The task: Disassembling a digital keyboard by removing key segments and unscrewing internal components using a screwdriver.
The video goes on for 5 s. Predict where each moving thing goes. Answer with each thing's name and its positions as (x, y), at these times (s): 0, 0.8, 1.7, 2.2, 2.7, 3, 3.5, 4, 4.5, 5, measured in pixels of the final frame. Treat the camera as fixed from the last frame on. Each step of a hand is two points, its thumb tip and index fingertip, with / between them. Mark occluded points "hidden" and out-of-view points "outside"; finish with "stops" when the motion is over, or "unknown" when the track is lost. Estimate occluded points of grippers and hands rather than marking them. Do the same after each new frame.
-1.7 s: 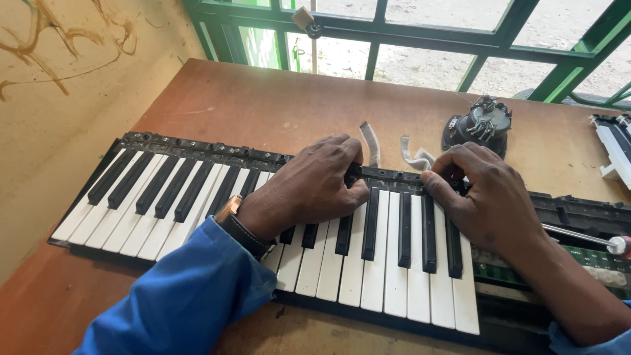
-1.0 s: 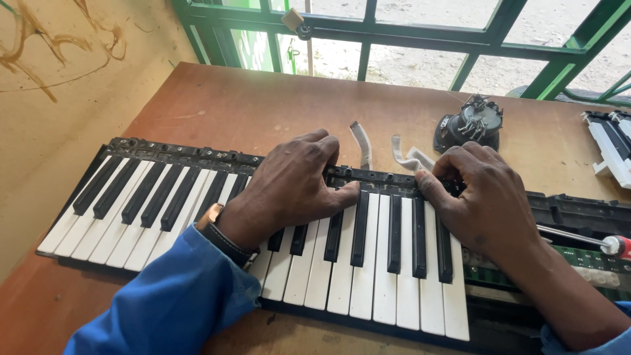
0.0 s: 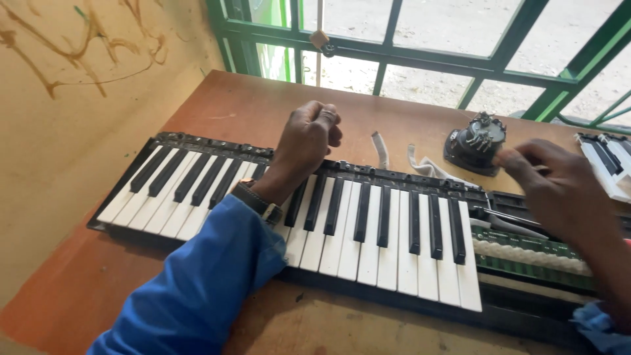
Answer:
black and white piano key segment: (416, 242) (412, 240) (412, 241) (410, 242) (405, 245) (405, 244) (413, 247) (434, 243) (420, 226) (420, 161)
left hand: (329, 107)/(339, 124) (374, 170)/(375, 171) (356, 168)/(364, 170) (357, 170)/(361, 171) (370, 171)/(363, 165) (380, 166)/(379, 166) (384, 165)/(378, 169) (391, 164)/(383, 169) (383, 140)/(378, 164) (352, 102)/(364, 121)
right hand: (504, 152)/(499, 164) (441, 178)/(448, 180) (440, 179)/(450, 184) (438, 177)/(455, 185) (444, 171)/(459, 186) (453, 171)/(461, 175) (455, 174)/(453, 181) (466, 164)/(461, 172) (477, 157)/(463, 153) (482, 163)/(457, 156)

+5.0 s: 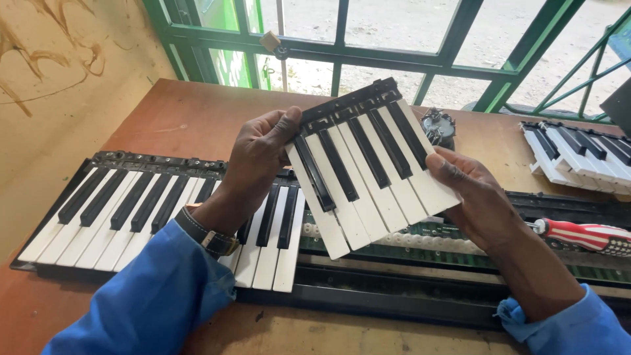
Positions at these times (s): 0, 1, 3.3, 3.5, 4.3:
black and white piano key segment: (369, 168) (544, 128) (552, 195) stops
screwdriver with stars-and-stripes handle: (552, 229) (552, 229) (552, 229) outside outside
opened digital keyboard body: (301, 245) (301, 245) (301, 245) (301, 245) (370, 294)
left hand: (296, 113)/(312, 130) (316, 134)/(331, 156) (397, 221)/(392, 205) (340, 182)/(337, 154) (150, 215)/(94, 210)
right hand: (431, 163)/(409, 157) (598, 109)/(590, 124) unknown

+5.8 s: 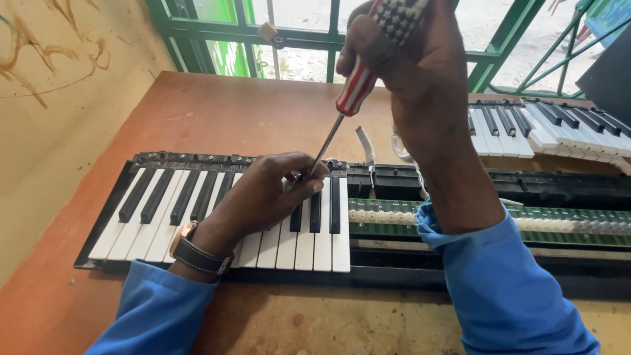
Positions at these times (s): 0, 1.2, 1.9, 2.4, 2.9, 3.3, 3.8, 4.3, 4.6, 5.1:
screwdriver with stars-and-stripes handle: (352, 99) (380, 103) (341, 76) (355, 72) (337, 73) (334, 78) (350, 80) (347, 69) (345, 68) (340, 66)
left hand: (320, 185)/(324, 180) (300, 168)/(313, 150) (222, 131)/(207, 103) (278, 82)/(258, 50) (344, 127)/(351, 127) (346, 132)/(352, 136) (356, 136)/(350, 138) (359, 137)/(338, 135) (349, 133)/(342, 134) (352, 132)/(343, 129)
right hand: (358, 30)/(373, 7) (461, 24)/(403, 27) outside/(320, 1) outside/(356, 9) outside outside/(332, 19) outside/(341, 35) outside/(325, 27) outside/(323, 53) (333, 33)/(321, 55)

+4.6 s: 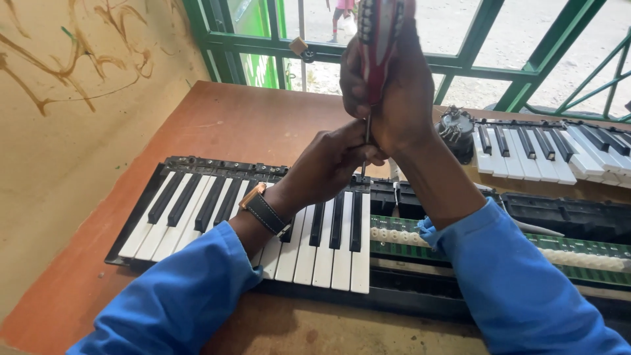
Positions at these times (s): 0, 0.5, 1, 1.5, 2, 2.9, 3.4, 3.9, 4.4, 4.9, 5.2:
screwdriver with stars-and-stripes handle: (375, 87) (369, 84) (314, 70) (306, 71) (319, 72) (315, 70) (320, 68) (325, 69) (323, 70) (330, 74) (336, 79)
left hand: (375, 151)/(367, 151) (377, 149)/(368, 146) (360, 124)/(353, 122) (355, 120)/(349, 118) (353, 123)/(349, 126) (343, 119)/(339, 123) (340, 122)/(332, 126) (342, 124)/(335, 127) (342, 126)/(336, 126) (344, 128)/(340, 131) (347, 132)/(341, 134)
right hand: (402, 18)/(353, 71) (364, 52)/(351, 73) (380, 134)/(372, 148) (374, 166)/(367, 164) (456, 119)/(459, 120) (461, 110)/(466, 108) (369, 79)/(370, 80) (332, 13)/(326, 6) outside/(309, 3) (316, 0)/(319, 24) (347, 2)/(338, 55)

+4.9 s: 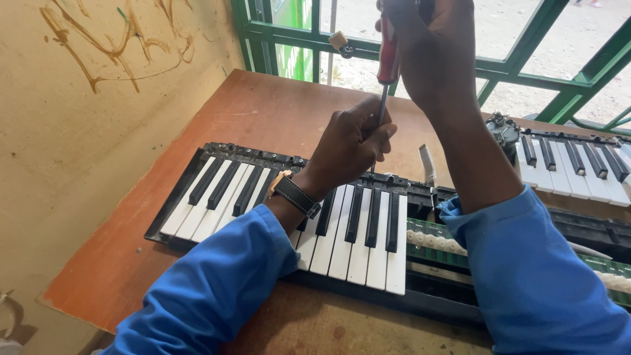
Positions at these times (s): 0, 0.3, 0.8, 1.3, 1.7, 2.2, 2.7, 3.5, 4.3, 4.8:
screwdriver with stars-and-stripes handle: (388, 71) (394, 77) (399, 82) (395, 81) (410, 82) (397, 78) (379, 68) (331, 48) (324, 50) (306, 57)
small metal screw: hidden hidden hidden hidden hidden hidden (374, 174) (373, 161) hidden hidden
left hand: (391, 127)/(388, 131) (395, 132)/(390, 134) (390, 120)/(403, 116) (402, 127)/(393, 132) (402, 127)/(397, 126) (397, 127)/(386, 132) (389, 115)/(379, 116) (365, 82)/(359, 87) (354, 81)/(352, 86) (335, 89)/(331, 97)
right hand: outside/(386, 19) outside/(403, 53) outside/(407, 5) outside outside/(396, 1) outside/(369, 31) (378, 183)/(370, 169) (376, 172)/(368, 167) (515, 134)/(515, 130) (514, 102)/(520, 109)

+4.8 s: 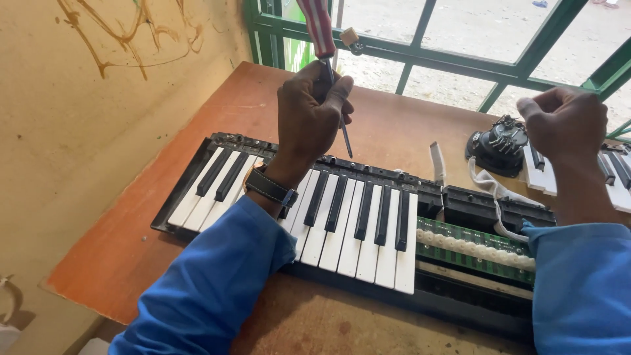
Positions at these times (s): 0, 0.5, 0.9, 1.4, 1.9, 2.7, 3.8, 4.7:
screwdriver with stars-and-stripes handle: (323, 44) (341, 54) (347, 57) (377, 77) (379, 74) (382, 73) (374, 63) (341, 52)
left hand: (350, 78)/(346, 86) (364, 91)/(357, 98) (366, 94)/(363, 96) (383, 116)/(372, 118) (374, 106)/(378, 111) (377, 107)/(373, 115) (376, 118)/(373, 110) (367, 91)/(356, 89)
right hand: (523, 101)/(529, 109) (453, 98)/(461, 107) (444, 101)/(451, 112) outside outside outside outside/(374, 64) (350, 164)/(359, 160)

